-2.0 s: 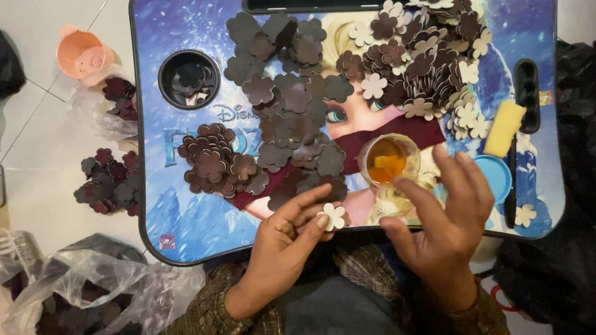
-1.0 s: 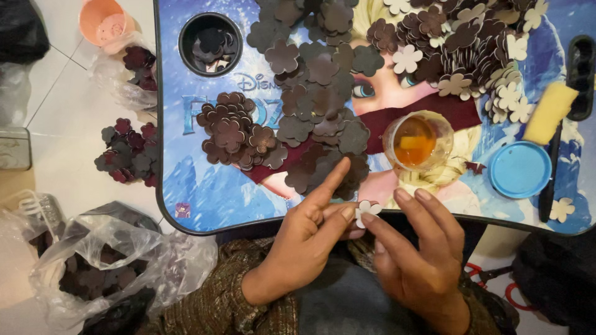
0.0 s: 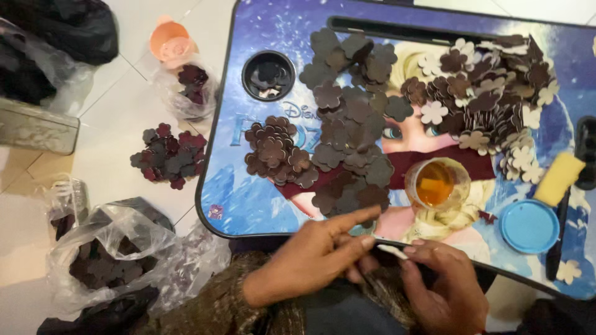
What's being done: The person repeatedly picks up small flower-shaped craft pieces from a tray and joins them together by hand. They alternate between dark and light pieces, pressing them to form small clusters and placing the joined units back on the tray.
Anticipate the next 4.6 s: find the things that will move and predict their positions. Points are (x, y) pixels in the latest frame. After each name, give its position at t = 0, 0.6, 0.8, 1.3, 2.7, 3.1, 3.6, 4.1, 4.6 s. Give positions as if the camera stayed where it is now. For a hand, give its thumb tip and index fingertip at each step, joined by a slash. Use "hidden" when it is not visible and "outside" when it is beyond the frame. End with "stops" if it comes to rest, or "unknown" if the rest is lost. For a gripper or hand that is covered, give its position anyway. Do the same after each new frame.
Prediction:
small brown flower cutout with white back: (392, 250) (416, 236) (415, 236) (408, 237) (395, 263) (360, 257) (357, 235) (357, 241) (386, 266)
dark brown flower cutout: hidden hidden hidden hidden hidden hidden (349, 234) (354, 245) (358, 256)
left hand: (366, 245)/(377, 222) (339, 121)/(339, 106) (337, 129)/(331, 115) (342, 129)/(343, 103) (372, 219)/(380, 191) (352, 229)/(349, 211) (344, 209)/(335, 212) (297, 202)/(297, 199) (348, 253)/(358, 229)
right hand: (406, 259)/(437, 245) (429, 246)/(463, 228) (428, 247)/(461, 225) (422, 247)/(453, 225) (409, 269)/(428, 239) (372, 261)/(400, 216) (364, 248)/(396, 191) (371, 246)/(416, 191) (403, 271)/(451, 221)

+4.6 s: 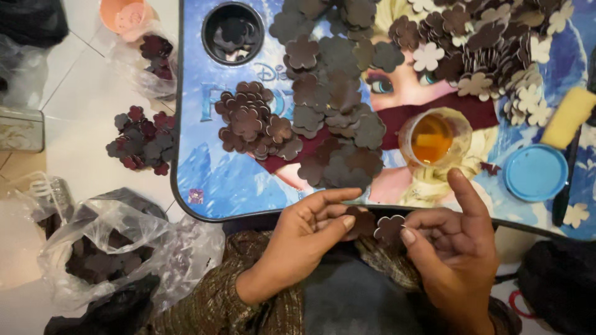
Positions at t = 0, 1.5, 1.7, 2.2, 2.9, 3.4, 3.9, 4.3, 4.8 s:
small brown flower cutout with white back: (390, 229) (364, 237) (367, 231) (363, 230) (370, 231) (370, 232) (376, 231) (374, 230) (376, 235)
dark brown flower cutout: (359, 221) (362, 235) (365, 230) (363, 227) (369, 228) (369, 229) (376, 228) (374, 227) (376, 233)
left hand: (348, 221)/(358, 193) (343, 204)/(360, 185) (359, 233)/(357, 184) (358, 231)/(352, 176) (363, 234)/(356, 177) (352, 217)/(351, 177) (363, 240)/(351, 176) (364, 237)/(352, 174) (364, 243)/(357, 181)
right hand: (409, 233)/(459, 174) (374, 243)/(403, 175) (373, 238)/(402, 176) (393, 239)/(433, 181) (383, 236)/(416, 175) (389, 234)/(427, 175) (393, 234)/(435, 177) (393, 234)/(433, 176) (385, 246)/(420, 184)

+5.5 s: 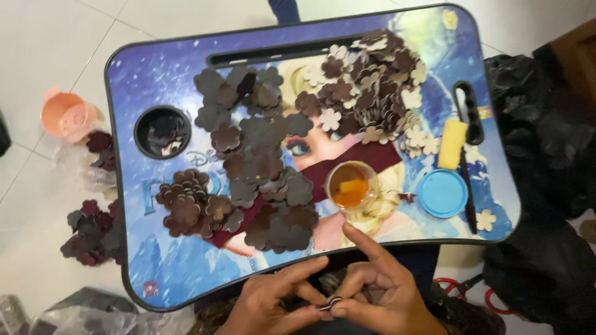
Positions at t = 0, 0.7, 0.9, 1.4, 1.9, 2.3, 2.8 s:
small brown flower cutout with white back: (330, 304) (183, 213) (176, 195) hidden hidden hidden hidden
dark brown flower cutout: (330, 302) (183, 212) (175, 194) hidden hidden hidden hidden
small white flower cutout: hidden (436, 115) (430, 108) (423, 106) (360, 204) (272, 191) (289, 184)
left hand: (322, 313)/(320, 259) (194, 227)/(166, 179) (187, 209)/(156, 166) (171, 184)/(132, 141) (342, 208)/(346, 179) (260, 185)/(265, 164) (274, 186)/(278, 156)
right hand: (343, 309)/(348, 230) (419, 120)/(475, 46) (418, 117)/(472, 48) (435, 104)/(472, 49) (372, 216)/(410, 142) (334, 197)/(347, 158) (334, 195)/(348, 157)

